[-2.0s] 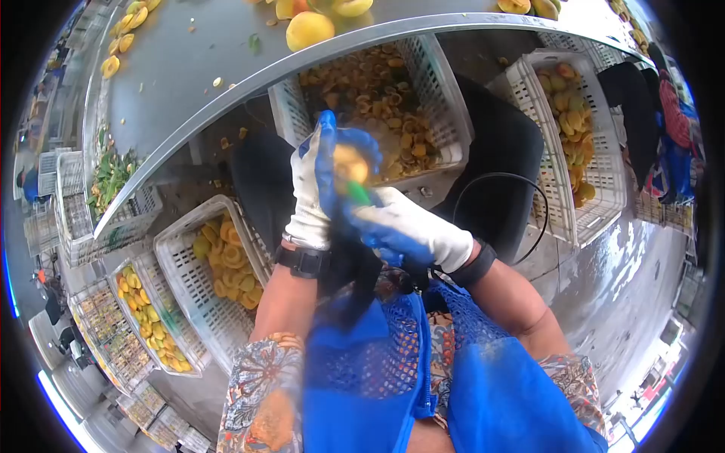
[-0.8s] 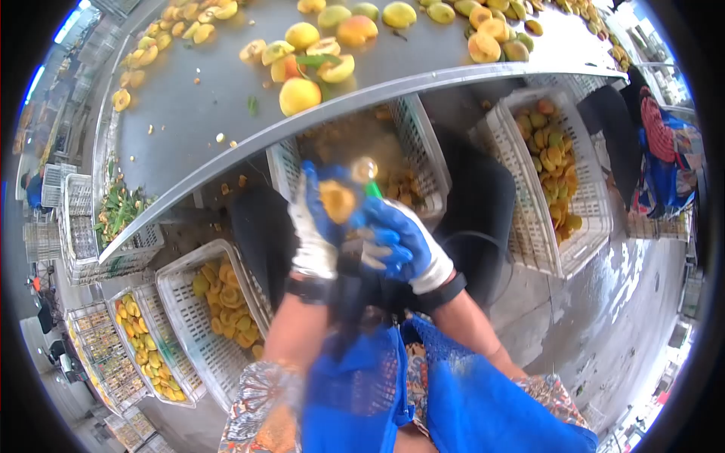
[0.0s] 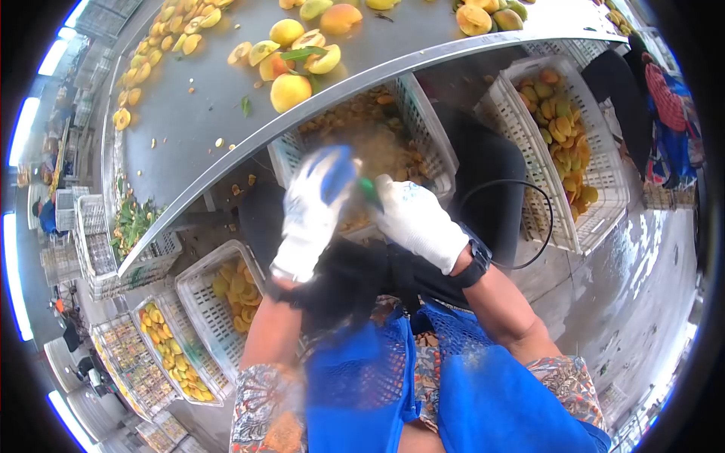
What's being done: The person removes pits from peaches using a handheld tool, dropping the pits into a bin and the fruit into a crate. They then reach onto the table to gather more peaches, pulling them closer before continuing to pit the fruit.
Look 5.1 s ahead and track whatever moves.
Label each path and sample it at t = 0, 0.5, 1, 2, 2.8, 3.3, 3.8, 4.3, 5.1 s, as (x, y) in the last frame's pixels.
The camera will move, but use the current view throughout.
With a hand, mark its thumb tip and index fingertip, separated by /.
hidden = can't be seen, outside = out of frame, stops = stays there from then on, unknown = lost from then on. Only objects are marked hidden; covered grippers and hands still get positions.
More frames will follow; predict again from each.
green-handled pitting tool: (368, 188) (389, 185) (390, 172) (344, 170) (349, 206) (356, 228) (348, 233) (358, 229) (375, 189)
large yellow peach half: (291, 93) (293, 91) (231, 124) (336, 183) (335, 187) (351, 206) (348, 216) (357, 216) (349, 188)
left hand: (348, 181)/(340, 153) (294, 80)/(266, 72) (181, 128)/(228, 94) (335, 174)/(343, 154) (291, 164)/(326, 147) (340, 170)/(359, 181) (344, 172)/(359, 191) (367, 176)/(370, 193) (329, 157)/(348, 158)
right hand: (371, 203)/(382, 198) (387, 198)/(403, 192) (386, 187)/(402, 178) (352, 192)/(357, 170) (344, 232)/(358, 214) (350, 240)/(351, 257) (355, 240)/(349, 268) (364, 235)/(356, 260) (389, 196)/(378, 216)

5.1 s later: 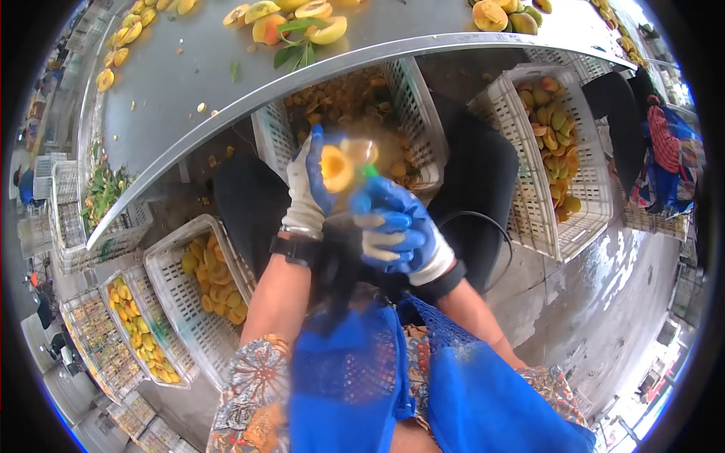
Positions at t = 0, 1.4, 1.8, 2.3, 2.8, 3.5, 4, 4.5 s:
green-handled pitting tool: (369, 171) (430, 100) (396, 118) (402, 141) (348, 202) (338, 217) (333, 221) (344, 213)
peach half with leaves: (327, 31) (332, 57) (355, 150) (331, 166) (327, 176) (327, 191) (330, 191) (338, 182)
left hand: (319, 133)/(339, 136) (327, 89)/(341, 28) (258, 129)/(277, 98) (297, 134)/(340, 127) (292, 136)/(341, 135) (301, 151)/(336, 160) (309, 148)/(345, 166) (325, 155)/(336, 145)
right hand: (383, 181)/(371, 201) (427, 102)/(399, 129) (374, 144)/(371, 141) (383, 161)/(396, 147) (340, 226)/(357, 217) (332, 233)/(343, 238) (336, 231)/(333, 261) (353, 220)/(350, 246)

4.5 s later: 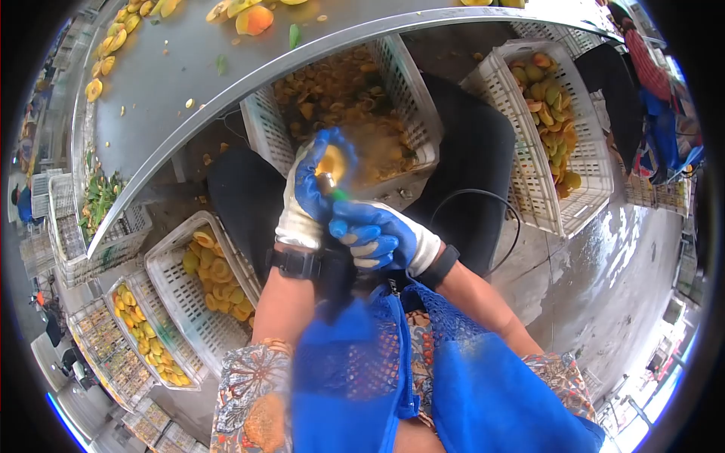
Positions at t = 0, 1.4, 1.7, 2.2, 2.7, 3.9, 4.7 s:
green-handled pitting tool: (338, 195) (389, 122) (386, 122) (392, 122) (311, 162) (323, 180) (323, 203)
peach half with leaves: (331, 165) (154, 227) hidden hidden hidden hidden hidden
red-blushed peach half: (254, 20) (254, 20) (254, 20) (232, 20) (270, 134) (294, 160) (310, 179)
left hand: (315, 139)/(326, 129) (145, 218)/(137, 205) (184, 77)/(170, 75) outside (227, 118)/(283, 92) (248, 138)/(287, 116) (282, 145)/(315, 152)
right hand: (348, 201)/(346, 227) (378, 128)/(370, 144) (375, 129)/(369, 143) (384, 131)/(380, 141) (309, 190)/(326, 167) (319, 205)/(337, 189) (318, 223)/(332, 223)

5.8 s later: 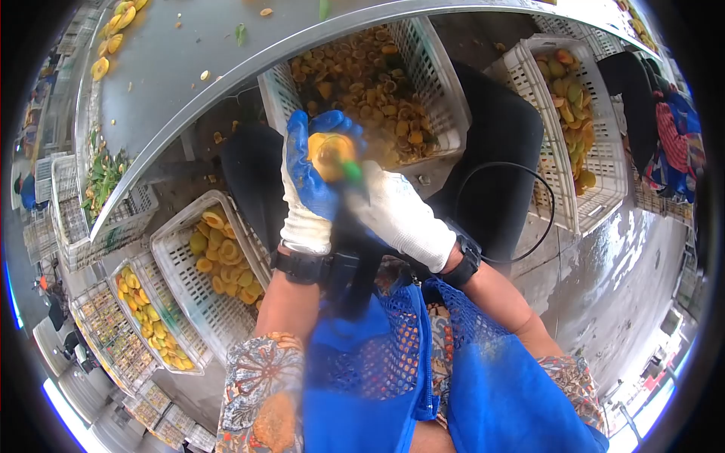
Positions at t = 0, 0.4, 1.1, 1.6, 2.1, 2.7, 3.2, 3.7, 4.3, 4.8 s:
green-handled pitting tool: (351, 172) (354, 186) (357, 187) (359, 173) (394, 126) (412, 115) (457, 79) (384, 103) (353, 154) (360, 184)
red-blushed peach half: (331, 155) (341, 165) (351, 163) (357, 155) (326, 136) hidden hidden hidden hidden hidden
yellow peach half: outside outside outside outside outside outside outside (344, 88) (330, 132) (346, 152)
left hand: (295, 120)/(333, 117) (317, 131)/(345, 137) (326, 123)/(356, 139) (347, 104)/(374, 135) (304, 104)/(316, 95) outside outside (307, 74)/(342, 55) (279, 92)/(338, 84) (316, 96)/(360, 125)
right hand: (349, 198)/(365, 184) (350, 210)/(361, 208) (358, 199)/(360, 224) (374, 179)/(370, 201) (386, 139)/(383, 156) (404, 126)/(418, 140) (450, 84)/(441, 101) (375, 96)/(349, 119) (347, 181)/(367, 161) (356, 196)/(354, 225)

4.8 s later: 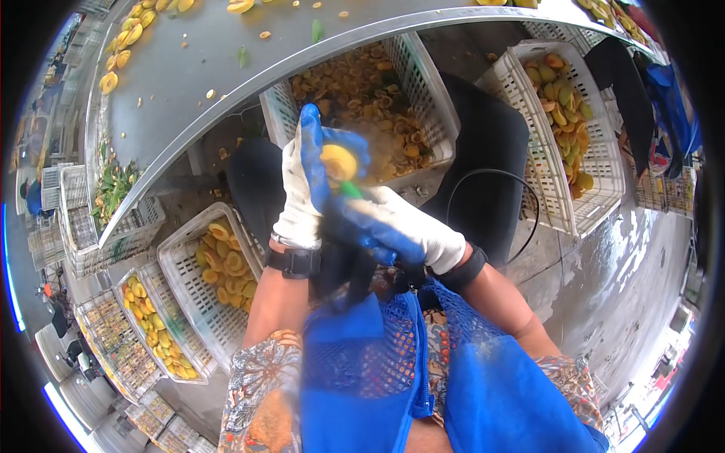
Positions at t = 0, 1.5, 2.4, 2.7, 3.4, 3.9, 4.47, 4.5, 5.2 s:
green-handled pitting tool: (349, 190) (380, 150) (386, 141) (383, 148) (385, 141) (400, 133) (341, 163) (341, 164) (345, 189)
yellow peach half: (338, 163) (339, 134) (323, 130) (181, 221) hidden hidden hidden hidden hidden
orange-yellow peach half: (240, 5) (240, 5) (240, 5) (240, 5) (250, 2) (202, 48) (308, 138) (308, 139) (329, 162)
left hand: (309, 113)/(351, 138) (296, 104)/(343, 99) (294, 106)/(322, 92) (160, 202)/(162, 187) (261, 7)/(247, 0) (198, 24)/(211, 25) (256, 114)/(308, 91) (257, 114)/(309, 91) (290, 117)/(339, 133)
right hand: (345, 200)/(345, 229) (389, 153)/(373, 188) (385, 155)/(399, 159) (378, 163)/(395, 156) (380, 153)/(393, 145) (389, 146)/(398, 146) (338, 190)/(354, 169) (337, 192)/(354, 169) (339, 212)/(349, 203)

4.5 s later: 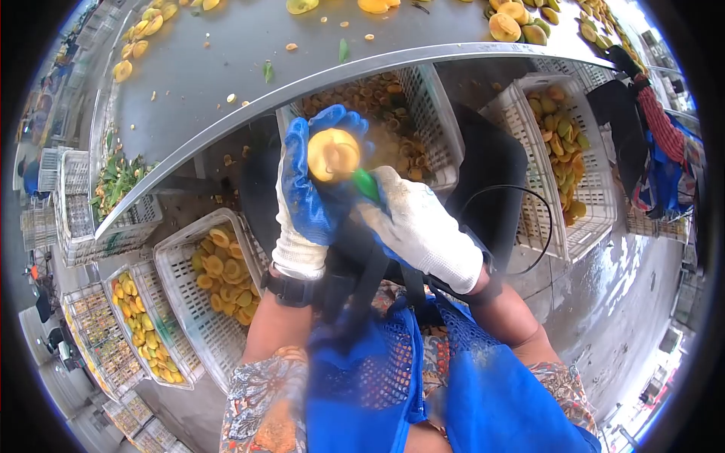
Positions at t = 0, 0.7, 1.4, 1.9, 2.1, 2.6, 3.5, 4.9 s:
green-handled pitting tool: (365, 182) (363, 206) (363, 211) (359, 211) (361, 205) (368, 205) (400, 198) (386, 152)
orange-yellow peach half: (333, 155) (351, 180) (350, 185) (349, 187) (346, 185) (365, 188) hidden hidden
greenish-yellow peach half: (301, 5) (301, 5) (301, 5) (301, 5) (301, 5) (301, 5) (301, 5) (330, 139)
left hand: (290, 125)/(340, 109) (320, 132)/(362, 153) (328, 142)/(364, 162) (327, 145)/(365, 164) (316, 146)/(356, 153) (361, 136)/(381, 164) (164, 224)/(165, 222) (291, 107)/(338, 95)
right hand: (360, 209)/(376, 188) (357, 228)/(365, 220) (361, 223)/(361, 237) (354, 227)/(354, 238) (361, 218)/(363, 235) (376, 212)/(366, 237) (403, 207)/(410, 196) (376, 170)/(388, 161)

